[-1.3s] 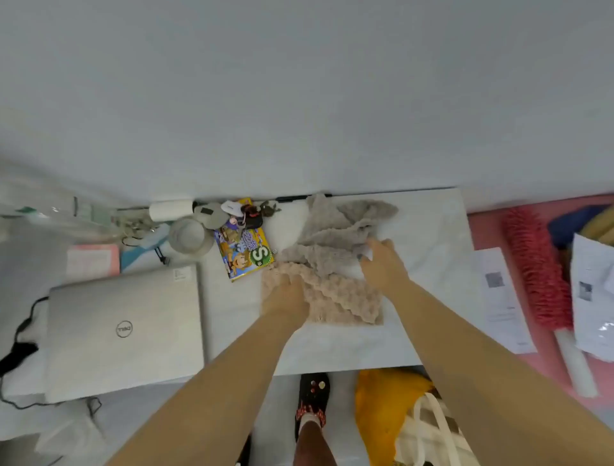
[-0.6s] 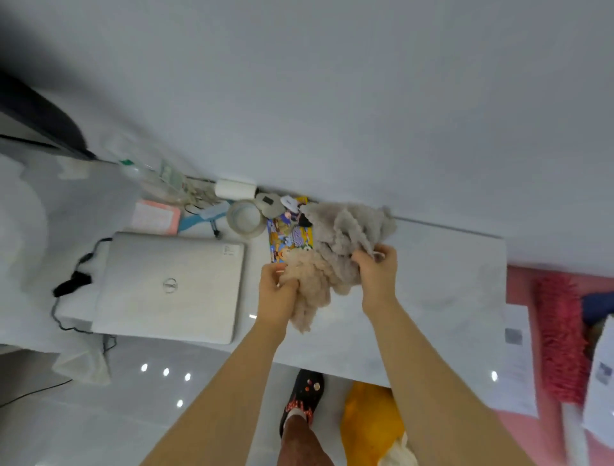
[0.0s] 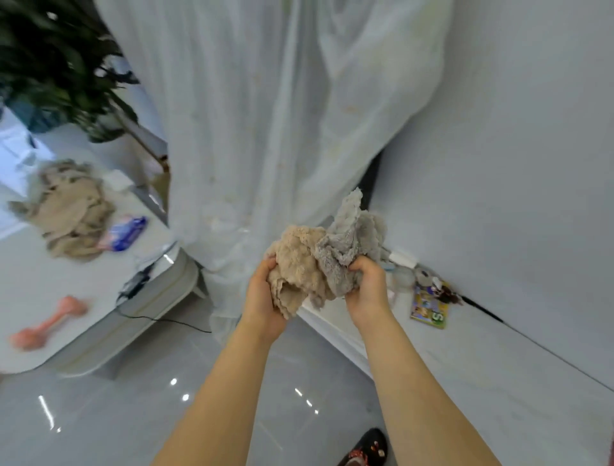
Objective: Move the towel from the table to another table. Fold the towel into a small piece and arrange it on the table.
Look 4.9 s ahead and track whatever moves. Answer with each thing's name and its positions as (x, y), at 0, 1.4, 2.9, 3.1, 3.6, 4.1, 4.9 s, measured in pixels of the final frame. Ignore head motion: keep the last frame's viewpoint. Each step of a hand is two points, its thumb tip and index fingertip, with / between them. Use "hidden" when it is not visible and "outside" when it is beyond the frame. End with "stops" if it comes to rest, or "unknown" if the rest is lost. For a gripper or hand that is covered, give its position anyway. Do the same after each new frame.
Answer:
beige textured towel: (297, 267) outside outside outside outside outside (2, 271)
gray textured towel: (350, 242) outside (73, 246) (82, 247) (72, 251) stops
left hand: (278, 259)/(301, 253) outside outside outside outside outside (8, 256)/(26, 253)
right hand: (345, 265)/(341, 244) outside outside outside outside outside (5, 264)/(18, 265)

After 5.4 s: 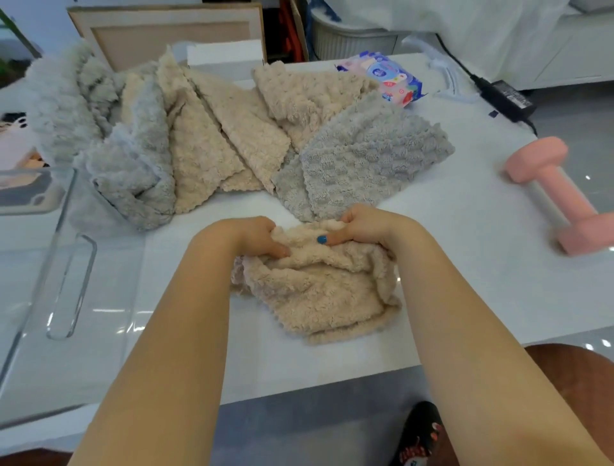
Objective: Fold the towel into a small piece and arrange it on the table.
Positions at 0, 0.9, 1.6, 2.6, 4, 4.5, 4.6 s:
beige textured towel: (319, 283) (331, 392) (302, 259) (296, 249) (300, 243) (305, 245) (302, 266)
left hand: (293, 251)/(276, 229) (146, 289)/(202, 329) (212, 265)/(227, 256) (189, 231)/(186, 232) (243, 279)/(214, 284) (186, 233)/(184, 250) (177, 223)/(173, 237)
right hand: (317, 244)/(345, 239) (566, 292)/(523, 278) (393, 239)/(385, 244) (409, 204)/(419, 201) (390, 256)/(390, 257) (422, 233)/(425, 221) (437, 223)/(442, 210)

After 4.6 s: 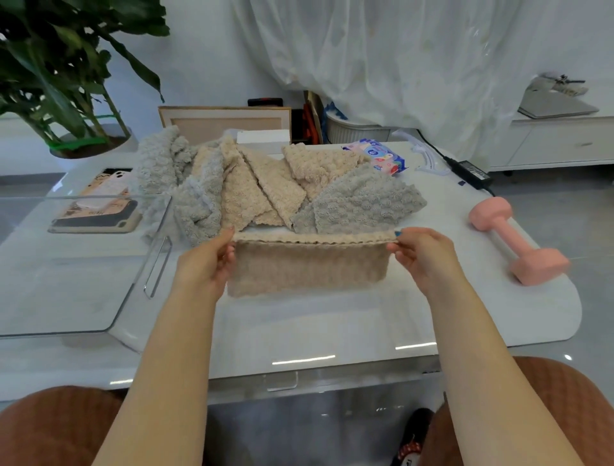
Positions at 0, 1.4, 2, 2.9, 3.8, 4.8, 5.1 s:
beige textured towel: (310, 261) (306, 298) (332, 299) (294, 299) (265, 222) (266, 251) (263, 245)
gray textured towel: (363, 201) (363, 201) (363, 201) (363, 201) (363, 201) (358, 204) (362, 230)
left hand: (232, 227)/(229, 235) (345, 328)/(340, 326) (361, 341)/(352, 344) (261, 275)/(260, 280) (235, 239)/(239, 232) (238, 265)/(241, 239) (305, 281)/(312, 271)
right hand: (402, 238)/(404, 229) (372, 277)/(380, 290) (405, 313)/(399, 310) (317, 266)/(313, 265) (312, 231)/(300, 226) (319, 249)/(315, 241) (353, 280)/(353, 286)

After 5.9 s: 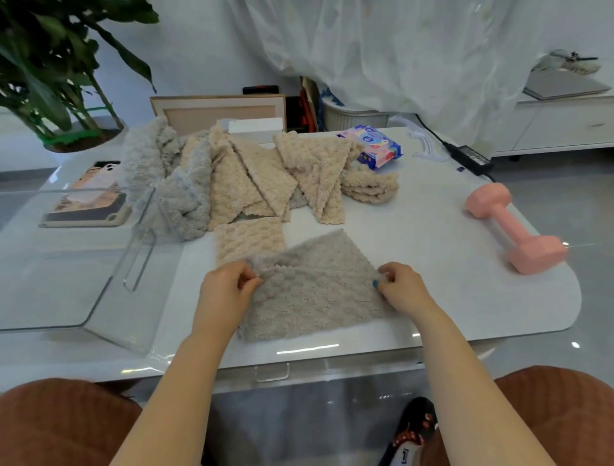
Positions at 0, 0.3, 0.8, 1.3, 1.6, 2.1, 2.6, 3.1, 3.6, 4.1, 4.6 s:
gray textured towel: (312, 288) (311, 291) (302, 292) (306, 288) (307, 285) (308, 285) (315, 273) (371, 276) (374, 281) stops
left hand: (259, 277)/(253, 282) (245, 292)/(249, 284) (234, 283)/(234, 286) (236, 267)/(230, 269) (238, 270)/(232, 264) (244, 272)/(234, 264) (255, 248)/(246, 252) (310, 237)/(297, 232) (321, 315)/(320, 314) (327, 297)/(299, 281) (319, 304)/(307, 289)
right hand: (375, 279)/(379, 267) (387, 291)/(391, 287) (381, 298)/(363, 286) (353, 238)/(341, 240) (348, 236)/(338, 235) (346, 237)/(348, 238) (372, 245)/(374, 249) (448, 253)/(446, 247) (457, 311)/(435, 308) (446, 299)/(465, 314) (459, 313)/(461, 311)

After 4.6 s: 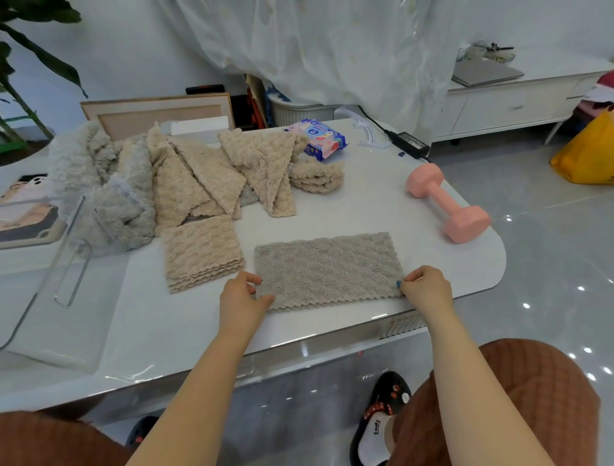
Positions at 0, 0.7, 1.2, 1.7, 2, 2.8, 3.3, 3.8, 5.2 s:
gray textured towel: (328, 270) (332, 262) (321, 264) (301, 276) (281, 315) (279, 276) (274, 288) (256, 186) (226, 211)
left hand: (273, 294)/(260, 281) (268, 238)/(262, 218) (339, 329)/(341, 322) (289, 299)/(288, 304) (284, 321)/(275, 327) (269, 275)/(265, 269) (262, 283)/(258, 284) (242, 186)/(245, 178) (252, 256)/(242, 229)
right hand: (403, 285)/(405, 283) (390, 289)/(396, 301) (383, 285)/(391, 282) (368, 302)/(360, 293) (363, 321)/(364, 316) (325, 268)/(318, 263) (319, 274)/(310, 263) (317, 187)/(303, 179) (280, 219)/(270, 206)

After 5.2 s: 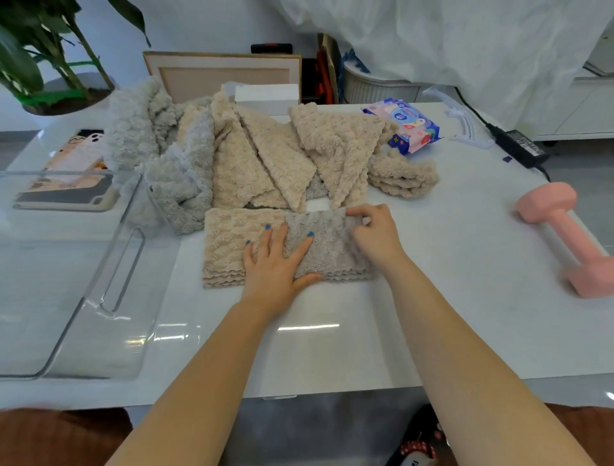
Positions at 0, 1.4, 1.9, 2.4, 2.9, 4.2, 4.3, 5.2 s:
gray textured towel: (328, 245) (364, 275) stops
beige textured towel: (336, 146) (429, 289) (445, 287) (436, 237) (428, 333) (401, 322) (400, 337) (393, 329)
left hand: (319, 271)/(308, 233) (456, 337)/(467, 321) (438, 303)/(428, 277) (377, 280)/(392, 270) (386, 381)/(354, 357) (359, 329)/(350, 322) (363, 328)/(355, 327) (331, 305)/(321, 292)
right hand: (356, 229)/(345, 209) (529, 371)/(499, 355) (560, 303)/(561, 320) (560, 316)/(550, 308) (519, 384)/(519, 380) (472, 316)/(468, 320) (471, 322)/(468, 327) (488, 295)/(468, 280)

